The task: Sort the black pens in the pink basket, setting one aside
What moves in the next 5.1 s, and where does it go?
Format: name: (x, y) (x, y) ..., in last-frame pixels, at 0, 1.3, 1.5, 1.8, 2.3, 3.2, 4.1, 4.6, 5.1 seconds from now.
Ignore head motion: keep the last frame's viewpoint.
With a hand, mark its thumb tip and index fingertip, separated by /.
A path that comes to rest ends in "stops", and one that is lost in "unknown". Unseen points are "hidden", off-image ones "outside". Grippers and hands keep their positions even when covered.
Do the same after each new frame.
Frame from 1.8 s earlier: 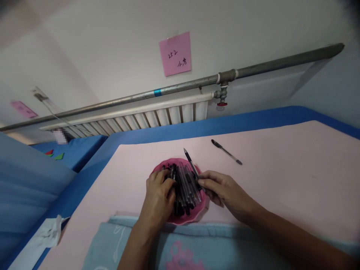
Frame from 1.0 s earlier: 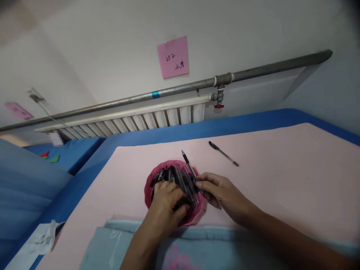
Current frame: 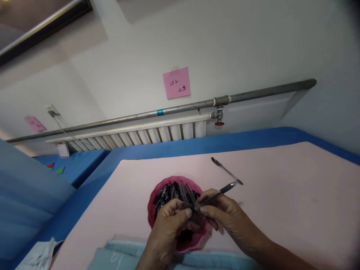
black pen with clear barrel: (216, 195) (214, 195) (212, 195) (211, 195) (212, 194) (210, 195) (209, 191) (202, 192) (200, 194)
left hand: (193, 209)/(189, 211) (193, 210)/(187, 212) (193, 210)/(187, 211) (193, 210)/(188, 211) (195, 210)/(189, 212) (194, 217)/(200, 216) (150, 191)/(151, 188) (157, 194)/(160, 194) (156, 194)/(161, 194)
right hand: (201, 207)/(201, 202) (201, 200)/(199, 200) (200, 199)/(202, 202) (201, 198)/(201, 202) (200, 197)/(203, 205) (200, 197)/(208, 206) (200, 195)/(207, 204) (197, 198)/(205, 206) (197, 205)/(199, 210)

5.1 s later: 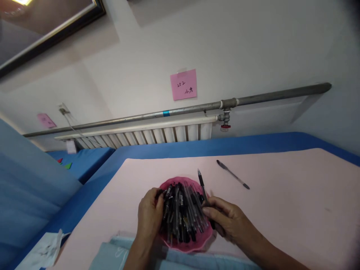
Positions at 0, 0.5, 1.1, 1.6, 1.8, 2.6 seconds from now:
black pen with clear barrel: (205, 196) (204, 197) (197, 235) (193, 226) (193, 222) (222, 172)
black pen cap: hidden hidden (171, 184) (173, 185) (174, 185) (215, 160)
left hand: (161, 193)/(165, 193) (171, 194)/(172, 190) (170, 192)/(168, 190) (171, 192)/(172, 190) (176, 193)/(175, 190) (188, 200)/(186, 192)
right hand: (202, 206)/(203, 212) (201, 206)/(204, 213) (198, 247)/(202, 250) (199, 243)/(202, 248) (198, 240)/(202, 246) (225, 185)/(224, 184)

